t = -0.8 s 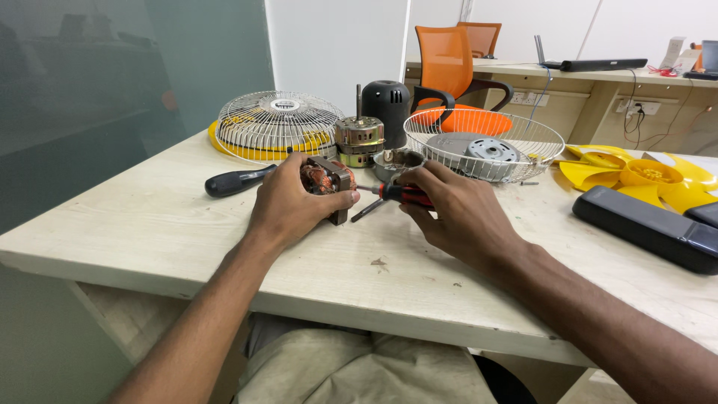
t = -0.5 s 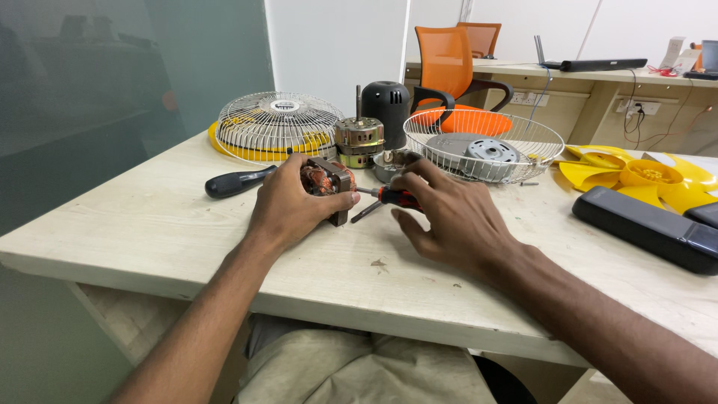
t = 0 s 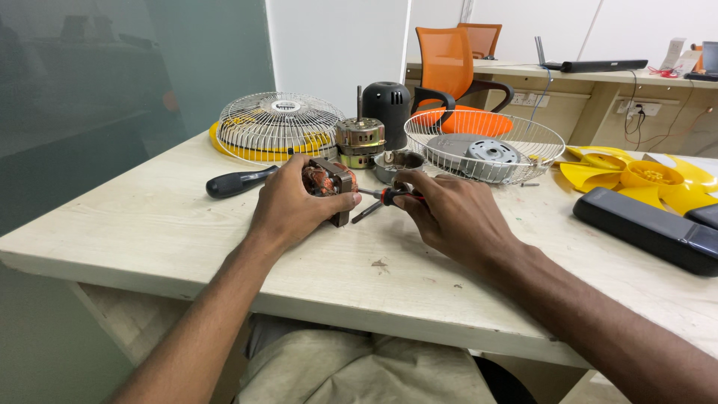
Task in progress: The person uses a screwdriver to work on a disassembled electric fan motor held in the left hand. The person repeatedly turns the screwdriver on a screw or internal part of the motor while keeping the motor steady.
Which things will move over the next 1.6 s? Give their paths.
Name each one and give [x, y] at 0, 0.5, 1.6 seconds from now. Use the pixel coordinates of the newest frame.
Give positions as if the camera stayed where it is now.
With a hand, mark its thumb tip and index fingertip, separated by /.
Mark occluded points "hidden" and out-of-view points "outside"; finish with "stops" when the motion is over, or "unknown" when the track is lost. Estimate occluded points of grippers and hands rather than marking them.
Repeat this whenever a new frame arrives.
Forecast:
right hand: [400, 202]/[402, 180] [401, 210]/[402, 190] [402, 217]/[400, 191]

